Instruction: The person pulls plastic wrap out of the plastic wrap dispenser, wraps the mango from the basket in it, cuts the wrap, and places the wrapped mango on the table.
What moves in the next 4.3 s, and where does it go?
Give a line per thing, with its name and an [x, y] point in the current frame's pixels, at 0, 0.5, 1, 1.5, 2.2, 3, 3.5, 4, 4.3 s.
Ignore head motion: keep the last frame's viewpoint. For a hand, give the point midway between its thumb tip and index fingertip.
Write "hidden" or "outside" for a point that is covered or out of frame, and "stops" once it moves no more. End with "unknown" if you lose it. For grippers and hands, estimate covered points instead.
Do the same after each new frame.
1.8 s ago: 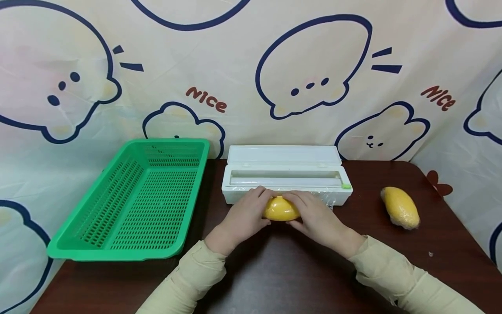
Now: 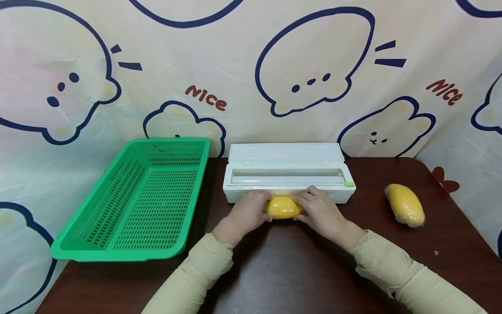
left hand: [266, 213] [268, 216] [274, 210] [279, 213] [276, 205] [265, 200] [264, 202] [263, 205] [263, 207]

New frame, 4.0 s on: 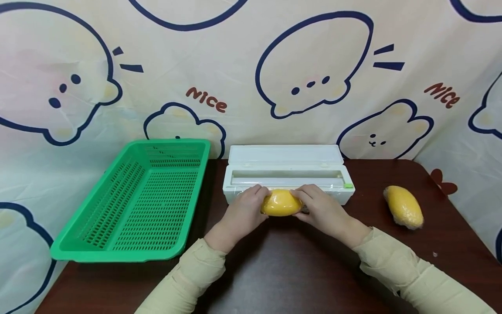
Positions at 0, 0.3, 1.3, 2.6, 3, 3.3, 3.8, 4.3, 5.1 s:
yellow mango: [281, 202] [280, 204] [281, 208] [282, 211] [283, 212] [283, 212] stops
clear plastic wrap sheet: [281, 197] [281, 198] [281, 201] [282, 203] [284, 205] [287, 207] [316, 212] stops
left hand: [263, 207] [263, 208] [263, 213] [267, 213] [268, 211] [270, 211] [298, 173] [322, 166] [345, 188]
right hand: [288, 205] [286, 206] [285, 208] [288, 211] [291, 211] [309, 196] [335, 176] [334, 175] [334, 184]

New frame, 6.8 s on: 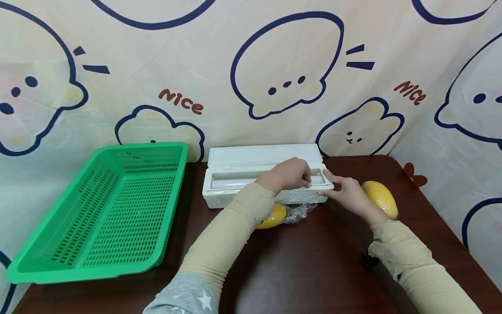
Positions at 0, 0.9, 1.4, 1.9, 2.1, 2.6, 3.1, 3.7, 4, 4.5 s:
small green slide cutter: [308, 185] [270, 187] [244, 188] [237, 188] [230, 188] [218, 188] [209, 187] [208, 188] stops
left hand: [304, 186] [266, 188] [238, 188] [228, 186] [221, 185] [209, 186] [201, 185] [209, 178] [230, 185] [237, 194]

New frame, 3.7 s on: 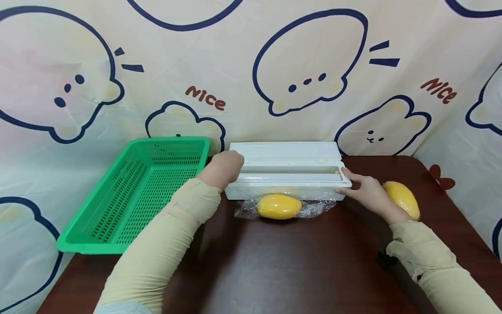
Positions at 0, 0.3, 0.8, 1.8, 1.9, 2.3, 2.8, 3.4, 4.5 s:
left hand: [229, 171] [248, 178] [255, 187] [254, 193] [254, 193] [256, 196] [256, 203] [257, 207] [252, 213]
right hand: [334, 178] [334, 178] [336, 181] [303, 194] [304, 196] [297, 197] [295, 204] [298, 209] [290, 202]

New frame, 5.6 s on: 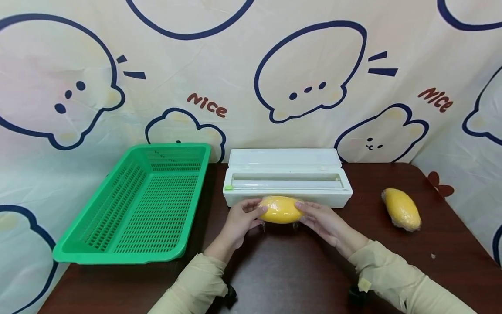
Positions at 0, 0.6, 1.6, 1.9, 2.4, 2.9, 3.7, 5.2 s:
yellow mango: [280, 209] [282, 210] [280, 217] [281, 218] [282, 221] [282, 220] [283, 223] [280, 219]
clear plastic wrap sheet: [280, 210] [282, 211] [280, 217] [281, 218] [282, 221] [282, 220] [283, 223] [280, 219]
right hand: [290, 205] [289, 204] [282, 209] [281, 208] [287, 214] [287, 211] [291, 237] [289, 211]

